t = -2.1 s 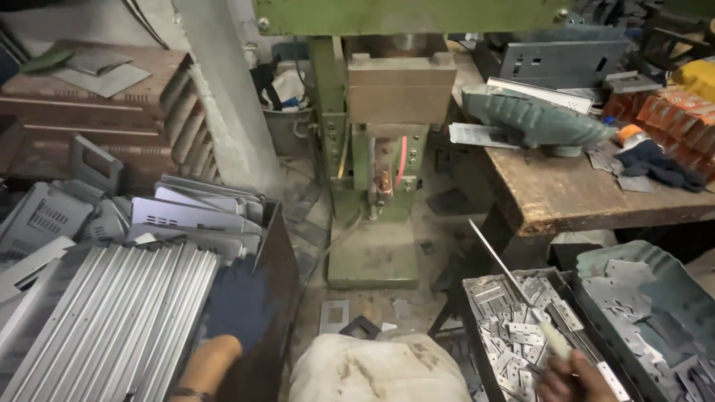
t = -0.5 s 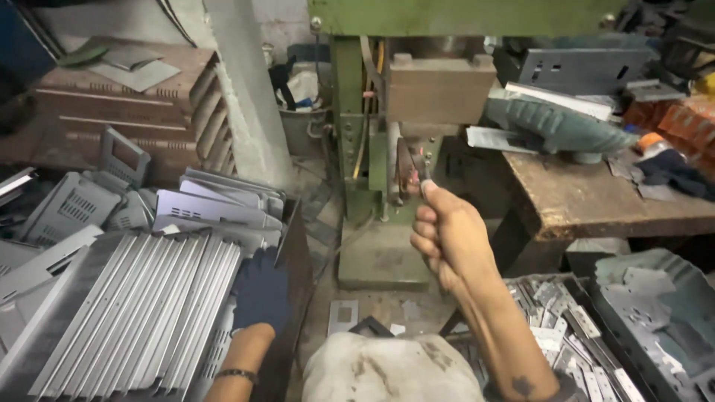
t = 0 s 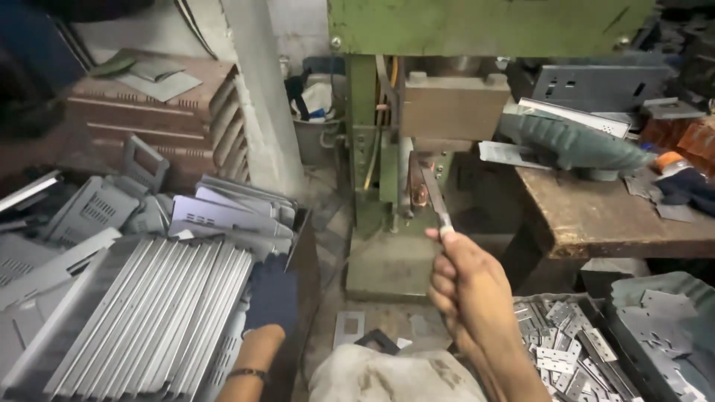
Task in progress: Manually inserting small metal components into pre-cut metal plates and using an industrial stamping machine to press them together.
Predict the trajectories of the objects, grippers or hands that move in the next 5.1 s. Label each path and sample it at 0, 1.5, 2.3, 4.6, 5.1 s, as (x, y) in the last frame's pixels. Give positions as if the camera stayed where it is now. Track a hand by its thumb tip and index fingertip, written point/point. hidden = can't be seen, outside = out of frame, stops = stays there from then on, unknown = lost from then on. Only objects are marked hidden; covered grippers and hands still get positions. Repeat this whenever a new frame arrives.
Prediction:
metal file with pale handle: (440, 214) (433, 181) (430, 189) hidden (594, 378)
vented metal plate with square cutout: hidden hidden hidden (213, 213) (383, 274)
left hand: (293, 284)/(292, 267) (290, 279)/(291, 263) (293, 286)/(295, 266) (178, 248)/(193, 212) (339, 261)/(340, 245)
right hand: (447, 220)/(431, 225) (441, 199)/(427, 203) (446, 208)/(427, 212) (498, 358)/(488, 343) (410, 292)/(406, 283)

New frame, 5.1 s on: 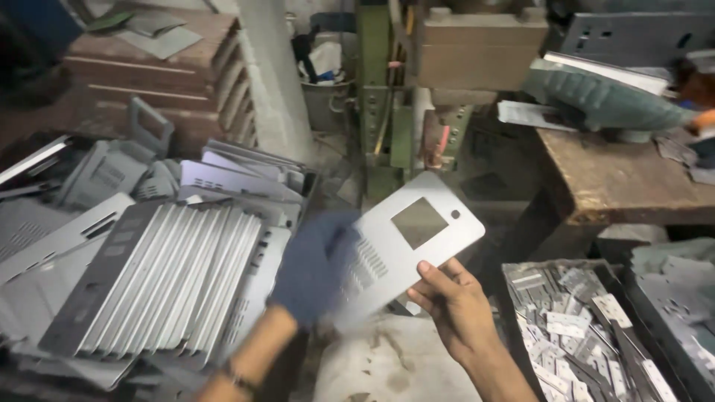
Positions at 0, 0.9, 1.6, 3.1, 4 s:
vented metal plate with square cutout: (397, 248) (385, 240) (410, 245) (403, 237) (401, 225)
small metal hinge: hidden hidden (508, 251) (436, 260) (435, 250)
left hand: (350, 235)/(351, 218) (379, 265)/(378, 246) (414, 284)/(418, 257) (395, 268)/(400, 242) (389, 258)/(396, 234)
right hand: (424, 266)/(420, 257) (558, 333)/(558, 314) (520, 255)/(512, 249) (470, 291)/(458, 282) (472, 282)/(459, 276)

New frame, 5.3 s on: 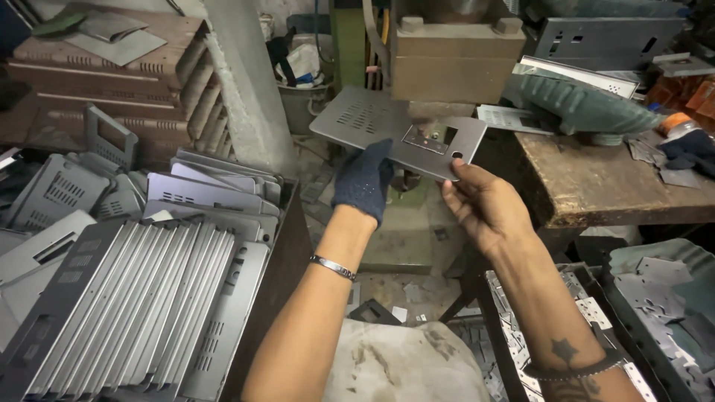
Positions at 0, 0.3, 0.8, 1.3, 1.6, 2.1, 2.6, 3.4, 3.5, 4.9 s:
vented metal plate with square cutout: (397, 132) (393, 135) (397, 135) (404, 137) (409, 143) (408, 119) (395, 131) (393, 135) (393, 134) (369, 337)
small metal hinge: (426, 142) (431, 147) (425, 142) (434, 147) (437, 141) (441, 131) (415, 142) hidden hidden (335, 376)
left hand: (381, 141)/(384, 143) (382, 163)/(389, 143) (354, 133)/(359, 131) (364, 135)/(368, 130) (367, 136)/(369, 139) (362, 108)/(368, 106) (333, 124)/(347, 125) (355, 122)/(361, 129) (357, 118)/(361, 125) (350, 309)/(356, 304)
right hand: (459, 162)/(457, 165) (459, 160)/(457, 163) (462, 161)/(459, 164) (464, 173)/(463, 174) (465, 176)/(465, 178) (469, 167)/(468, 168) (445, 167)/(444, 171) (439, 164)/(440, 167) (439, 164)/(440, 168) (670, 337)/(677, 337)

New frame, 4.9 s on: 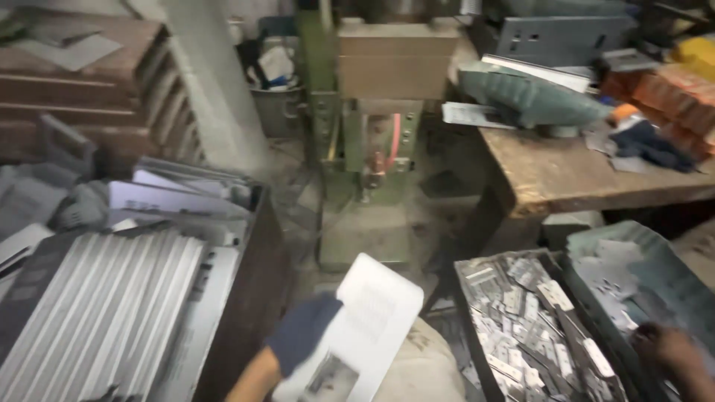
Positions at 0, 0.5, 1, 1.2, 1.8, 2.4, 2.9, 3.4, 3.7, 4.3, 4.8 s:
vented metal plate with square cutout: (352, 335) (374, 308) (401, 275) (413, 259) (424, 267) (428, 284) (429, 280) (429, 276) (428, 273) stops
small metal hinge: (318, 375) (346, 342) (378, 303) (392, 286) (398, 295) hidden hidden hidden hidden hidden hidden
small square metal cover piece: hidden (648, 319) (541, 256) (436, 282) (422, 304) (418, 310) (419, 309) (419, 306) (418, 303) stops
right hand: (648, 322)/(655, 321) (676, 323)/(676, 332) (544, 279)/(548, 265) (461, 288)/(465, 285) (459, 278)/(474, 250) (447, 300)/(452, 278) (448, 301)/(452, 280) (450, 298)/(453, 275) (451, 292)/(453, 273) stops

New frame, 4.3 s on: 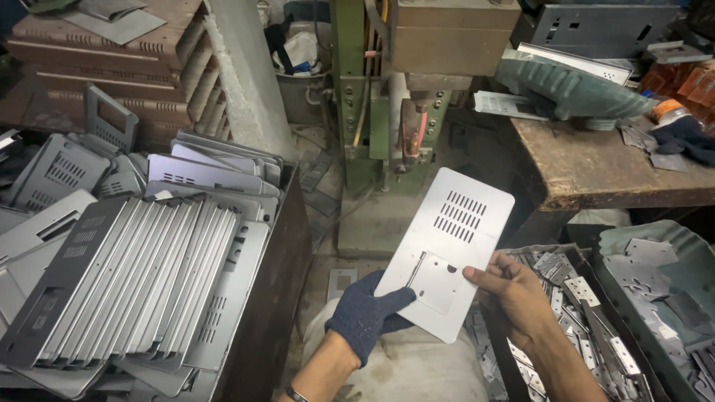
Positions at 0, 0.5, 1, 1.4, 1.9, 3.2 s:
vented metal plate with square cutout: (446, 254) (443, 252) (442, 246) (446, 239) (463, 174) (423, 135)
small square metal cover piece: (436, 283) (433, 280) (432, 273) (436, 267) (456, 198) (427, 145)
left hand: (409, 290)/(411, 280) (406, 287)/(409, 276) (403, 280)/(406, 267) (408, 275)/(410, 263) (427, 207)/(427, 198) (399, 160)/(399, 155)
right hand: (469, 272)/(472, 258) (467, 270)/(469, 254) (465, 264)/(466, 246) (469, 259)/(467, 245) (494, 186)/(494, 175) (455, 128)/(456, 125)

